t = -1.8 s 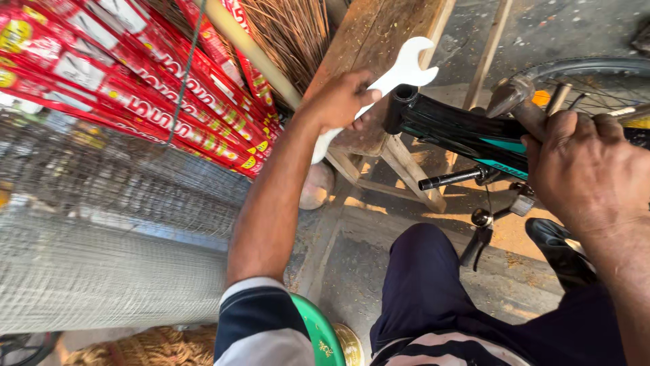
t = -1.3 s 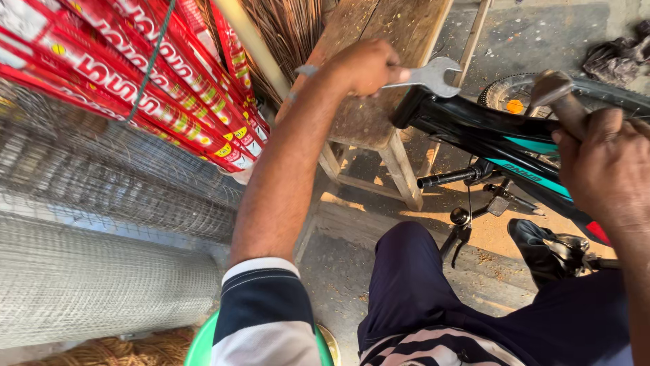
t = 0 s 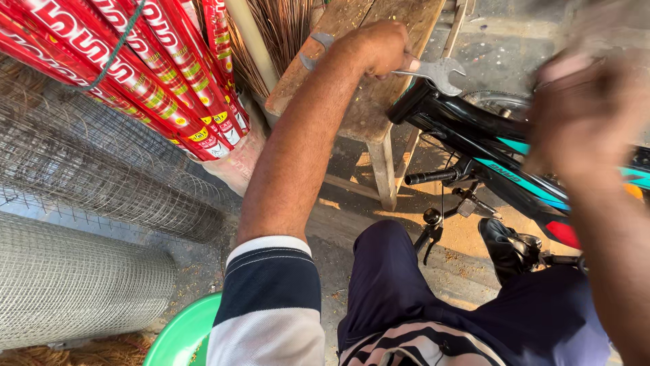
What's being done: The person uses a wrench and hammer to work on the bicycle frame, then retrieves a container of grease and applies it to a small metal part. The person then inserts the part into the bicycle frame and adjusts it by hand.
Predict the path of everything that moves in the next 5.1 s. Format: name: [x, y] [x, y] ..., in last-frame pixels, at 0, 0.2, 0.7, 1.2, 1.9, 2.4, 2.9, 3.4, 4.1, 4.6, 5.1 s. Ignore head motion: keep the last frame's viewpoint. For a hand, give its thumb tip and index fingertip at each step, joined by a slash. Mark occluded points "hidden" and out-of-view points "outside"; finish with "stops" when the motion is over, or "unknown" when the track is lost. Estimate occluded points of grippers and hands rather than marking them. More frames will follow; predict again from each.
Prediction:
large silver open-ended wrench: [384, 65] [384, 66] [394, 59] [430, 47] [414, 55] [377, 68] [373, 67] [376, 70] [415, 57] [412, 65] [389, 65]
wooden-handled hammer: [574, 56] [579, 61] [588, 72] [545, 99] [537, 107] [537, 106] [470, 95] [476, 93] [534, 80] [529, 84] [515, 91]
black and teal bicycle frame: [523, 163] [523, 163] [523, 163] [540, 157] [535, 161] [524, 155] [528, 156] [528, 156] [527, 151] [516, 147] [508, 155]
left hand: [418, 63]/[400, 65] [416, 68]/[401, 69] [428, 55]/[411, 56] [432, 86]/[433, 41] [422, 71]/[417, 62] [401, 72]/[394, 66] [404, 71]/[393, 68] [406, 75]/[397, 67] [418, 92]/[416, 54] [420, 90]/[419, 55] [394, 100]/[394, 59]
right hand: [534, 81]/[569, 33] [540, 75]/[585, 21] [576, 83]/[614, 43] [532, 97]/[554, 66] [525, 103]/[549, 69] [526, 103]/[551, 68] [463, 97]/[478, 56] [477, 93]/[494, 51] [528, 74]/[540, 46] [520, 75]/[534, 47] [510, 83]/[524, 54]

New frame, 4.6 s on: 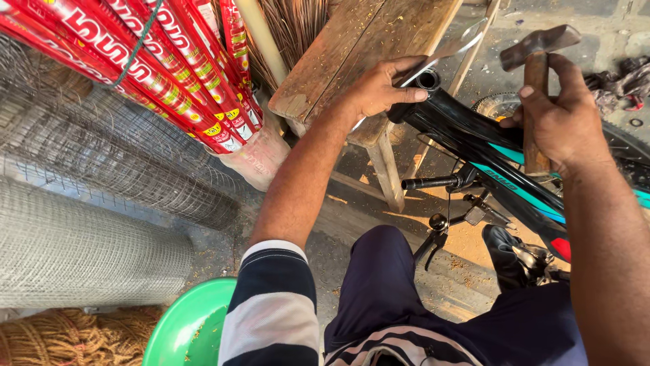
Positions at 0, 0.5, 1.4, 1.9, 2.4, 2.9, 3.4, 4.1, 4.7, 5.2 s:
large silver open-ended wrench: [416, 73] [393, 73] [386, 70] [359, 86] [363, 87] [372, 90] [374, 88] [369, 88] [379, 70] [411, 74]
wooden-handled hammer: [536, 97] [519, 105] [512, 97] [516, 97] [488, 90] [628, 71] [527, 65] [581, 70] [546, 79] [538, 86]
black and teal bicycle frame: [518, 163] [511, 169] [528, 173] [523, 163] [517, 166] [517, 166] [517, 166] [517, 166] [517, 166] [524, 159]
left hand: [423, 99]/[426, 63] [396, 108]/[399, 66] [390, 103]/[395, 66] [374, 82]/[365, 81] [388, 85]/[375, 84] [397, 87]/[379, 89] [395, 80]/[378, 82] [392, 81]/[368, 85] [387, 60]/[381, 65] [424, 102]/[417, 59]
right hand: [526, 88]/[544, 58] [511, 97]/[531, 66] [507, 93]/[537, 57] [508, 94]/[537, 58] [479, 98]/[495, 52] [590, 32]/outside [515, 68]/[541, 22] [555, 37]/outside [537, 73]/[556, 32] [524, 87]/[546, 48]

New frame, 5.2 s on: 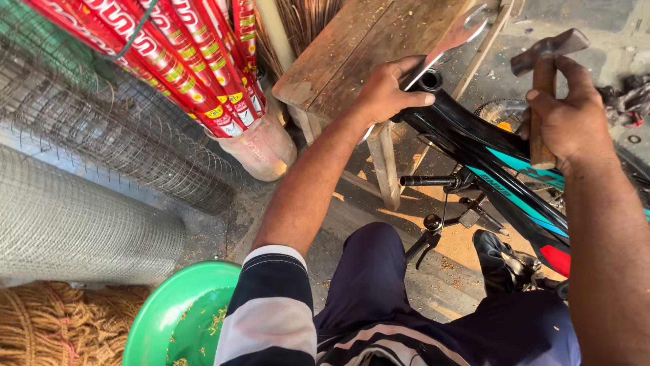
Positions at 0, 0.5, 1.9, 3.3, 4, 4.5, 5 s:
large silver open-ended wrench: [418, 73] [397, 70] [399, 69] [406, 59] [343, 116] [341, 70] [341, 70]
wooden-handled hammer: [543, 97] [539, 100] [470, 102] [525, 81] [510, 140] [567, 159] [576, 148]
black and teal bicycle frame: [523, 168] [516, 173] [517, 172] [510, 165] [576, 270] outside outside
left hand: [429, 104]/[426, 60] [403, 98]/[409, 71] [405, 78]/[410, 66] [410, 76]/[410, 67] [353, 124]/[343, 117] [438, 144]/[420, 98] [476, 150]/[455, 126]
right hand: [530, 96]/[554, 59] [530, 95]/[566, 60] [456, 114]/[484, 69] [491, 106]/[546, 56] [489, 156]/[528, 122] [542, 171]/[568, 157] [552, 168]/[577, 149]

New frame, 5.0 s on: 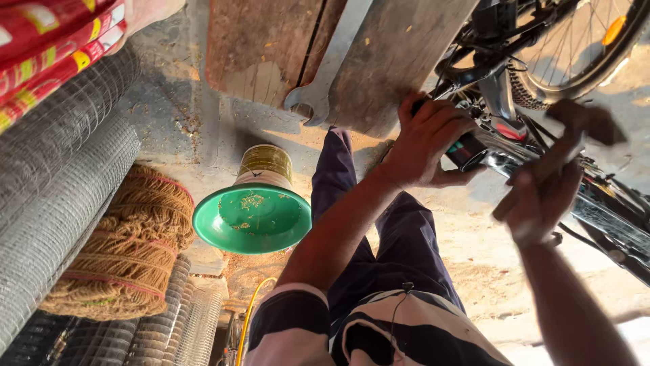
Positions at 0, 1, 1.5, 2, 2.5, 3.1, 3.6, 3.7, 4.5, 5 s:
large silver open-ended wrench: [340, 41] [340, 41] [340, 41] [340, 41] [340, 41] [340, 41] [293, 21] [288, 8] [564, 347] outside
wooden-handled hammer: [554, 158] [540, 230] [523, 215] [484, 177] [459, 201] [404, 164] [417, 182] [425, 210] [487, 318] [529, 338]
black and teal bicycle frame: [589, 203] [578, 201] [569, 193] [555, 184] [536, 173] [518, 171] stops
left hand: [481, 171]/[474, 125] [475, 163]/[468, 122] [468, 167]/[461, 118] [455, 161]/[453, 117] [438, 153]/[441, 109] [344, 144]/[328, 123] [276, 49]/outside [276, 31]/outside [533, 340]/[534, 328] [604, 343]/[603, 327]
right hand: [526, 177]/[554, 152] [501, 216]/[511, 209] [492, 218]/[514, 200] [478, 197]/[489, 185] [451, 216]/[469, 194] [403, 169]/[403, 147] [413, 194]/[420, 162] [420, 222]/[429, 189] [488, 337]/[479, 320] [524, 345]/[520, 341]

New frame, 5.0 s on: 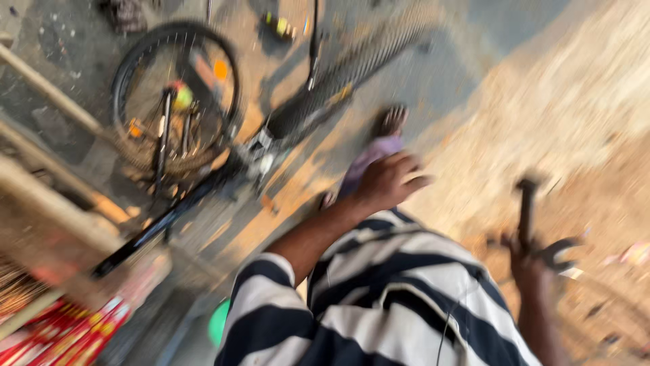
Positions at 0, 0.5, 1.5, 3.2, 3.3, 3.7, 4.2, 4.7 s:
large silver open-ended wrench: [538, 254] hidden hidden outside stops
wooden-handled hammer: [526, 219] [524, 58] outside outside stops
small yellow-green bottle: [279, 26] [279, 26] [279, 26] [300, 7] outside outside outside outside
dirty brown rag: [124, 14] hidden hidden hidden hidden outside outside outside
left hand: [432, 185]/[417, 172] [481, 52]/[460, 45] outside outside/[283, 18] outside outside outside outside
right hand: [506, 240]/[514, 235] [606, 132]/[612, 134] outside unknown

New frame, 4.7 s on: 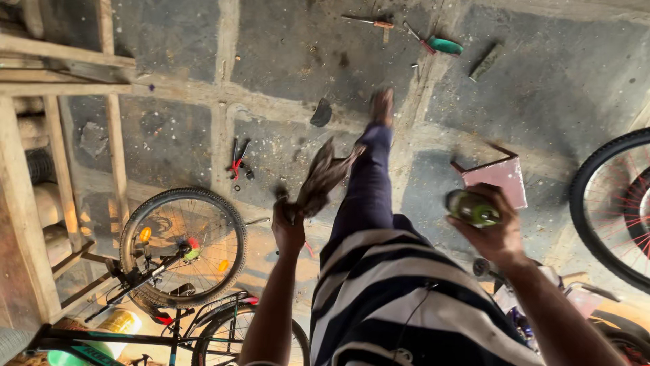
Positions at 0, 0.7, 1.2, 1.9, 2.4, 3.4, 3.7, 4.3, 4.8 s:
small yellow-green bottle: [472, 208] outside outside outside stops
dirty brown rag: [323, 178] [355, 38] outside outside outside outside outside outside outside
left hand: [304, 208]/[291, 196] [334, 27]/[334, 28] outside/[440, 6] outside outside outside unknown
right hand: [449, 221]/[469, 193] outside outside outside outside outside outside outside outside

